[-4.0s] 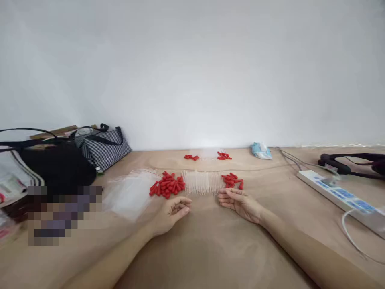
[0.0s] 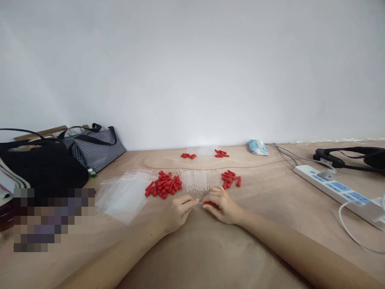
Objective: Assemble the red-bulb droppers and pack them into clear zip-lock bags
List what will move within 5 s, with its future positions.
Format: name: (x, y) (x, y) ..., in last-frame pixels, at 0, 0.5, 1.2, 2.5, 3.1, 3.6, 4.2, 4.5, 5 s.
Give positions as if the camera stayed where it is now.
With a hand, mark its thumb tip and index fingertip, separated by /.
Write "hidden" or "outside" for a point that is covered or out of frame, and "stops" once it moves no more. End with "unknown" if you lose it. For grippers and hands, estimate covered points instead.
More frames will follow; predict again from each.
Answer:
red rubber bulb: (209, 204) (206, 190) (245, 166) hidden hidden (238, 172) stops
clear dropper tube: (198, 203) (194, 195) (250, 179) hidden hidden (248, 183) stops
red rubber bulb: hidden hidden hidden (225, 175) (221, 172) (206, 196) (206, 196) (209, 198) (210, 200)
clear dropper tube: hidden hidden hidden hidden (197, 172) (195, 197) (195, 197) (198, 198) (198, 201)
left hand: (193, 206)/(203, 204) (191, 199)/(196, 192) (186, 193)/(184, 190) (200, 177)/(195, 178) (197, 175)/(197, 175) (188, 198)/(193, 198) (188, 199)/(194, 197) (191, 200)/(197, 198) (192, 202)/(200, 200)
right hand: (204, 208)/(202, 207) (204, 200)/(204, 189) (246, 171)/(243, 172) (226, 178)/(228, 182) (224, 173)/(222, 173) (207, 201)/(202, 199) (207, 199)/(203, 197) (205, 200)/(201, 201) (205, 203)/(203, 204)

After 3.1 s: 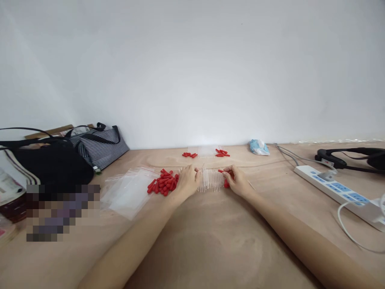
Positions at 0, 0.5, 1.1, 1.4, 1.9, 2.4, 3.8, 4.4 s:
red rubber bulb: (221, 171) (206, 194) (206, 193) (209, 195) (210, 198) (208, 199) (242, 169) hidden
clear dropper tube: (198, 171) (196, 195) (196, 195) (198, 196) (199, 199) (198, 199) hidden hidden
left hand: (198, 173)/(198, 173) (189, 196)/(194, 196) (189, 197)/(195, 195) (191, 198)/(198, 195) (192, 200)/(200, 198) (193, 201)/(200, 198) (188, 196)/(190, 195) (205, 178)/(200, 176)
right hand: (225, 172)/(223, 172) (208, 199)/(203, 197) (208, 197)/(203, 195) (205, 197)/(201, 198) (205, 201)/(203, 201) (204, 202)/(201, 201) (242, 171)/(243, 174) (234, 178)/(235, 179)

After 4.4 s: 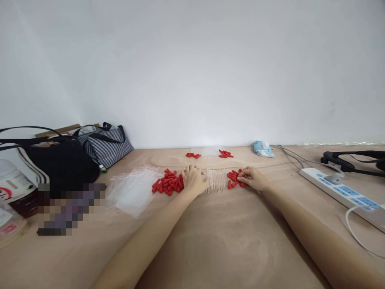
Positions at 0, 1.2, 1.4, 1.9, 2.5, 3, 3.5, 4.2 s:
red rubber bulb: (240, 176) (212, 191) (210, 194) (211, 197) (213, 199) (212, 201) (212, 184) (240, 172)
clear dropper tube: hidden (198, 191) (199, 194) (201, 196) (202, 200) (201, 201) (201, 194) hidden
left hand: (208, 178)/(203, 176) (189, 195)/(195, 193) (191, 196)/(197, 195) (192, 198)/(200, 196) (192, 202)/(203, 200) (195, 203)/(205, 201) (200, 201)/(200, 191) (207, 185)/(205, 182)
right hand: (238, 178)/(238, 179) (210, 198)/(217, 195) (207, 200)/(206, 195) (207, 200)/(205, 200) (207, 203)/(206, 205) (206, 204)/(205, 206) (207, 189)/(207, 188) (240, 177)/(245, 181)

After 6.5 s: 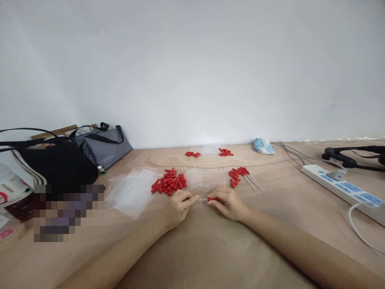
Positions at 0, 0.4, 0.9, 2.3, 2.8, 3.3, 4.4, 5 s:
red rubber bulb: hidden hidden hidden (233, 174) (233, 174) (224, 175) (211, 195) (212, 199)
clear dropper tube: hidden hidden hidden hidden hidden (195, 166) (202, 195) (204, 199)
left hand: (191, 202)/(201, 199) (193, 202)/(204, 199) (196, 200)/(203, 197) (184, 173)/(181, 175) (184, 171)/(181, 170) (191, 165)/(192, 165) (195, 198)/(204, 193) (195, 201)/(208, 197)
right hand: (210, 202)/(207, 202) (208, 204)/(207, 203) (207, 198)/(206, 195) (238, 184)/(235, 184) (235, 178)/(233, 175) (223, 178)/(226, 176) (210, 198)/(208, 198) (210, 202)/(206, 204)

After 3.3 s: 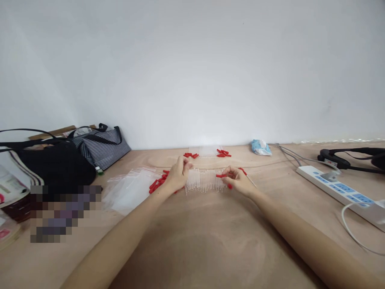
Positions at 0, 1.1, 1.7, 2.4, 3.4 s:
red rubber bulb: (221, 176) (208, 196) (209, 200) (210, 201) (214, 172)
clear dropper tube: (192, 167) (200, 196) (201, 200) (200, 201) (207, 186)
left hand: (189, 166)/(190, 167) (192, 199)/(201, 194) (192, 202)/(205, 198) (195, 203)/(199, 203) (197, 200)/(197, 193)
right hand: (221, 179)/(223, 177) (207, 199)/(205, 199) (207, 202)/(204, 205) (205, 205)/(204, 204) (211, 178)/(212, 180)

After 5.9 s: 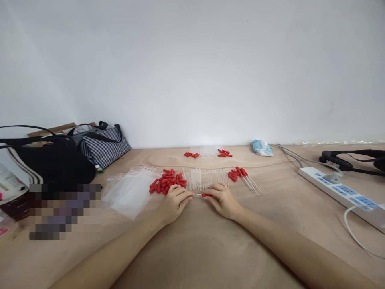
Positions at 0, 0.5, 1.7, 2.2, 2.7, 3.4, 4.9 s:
red rubber bulb: (206, 195) (207, 197) (208, 202) (208, 202) (207, 203) (232, 163) hidden
clear dropper tube: (197, 195) (198, 197) (200, 201) (200, 201) (199, 203) (224, 180) hidden
left hand: (191, 197)/(196, 197) (192, 199)/(198, 198) (196, 202)/(200, 199) (197, 201)/(201, 201) (198, 203)/(203, 204) (194, 198)/(194, 183) (194, 175)/(188, 175)
right hand: (207, 198)/(201, 196) (206, 200)/(201, 200) (206, 203)/(204, 202) (206, 202)/(204, 200) (205, 205)/(202, 203) (230, 166)/(227, 159) (222, 180)/(226, 184)

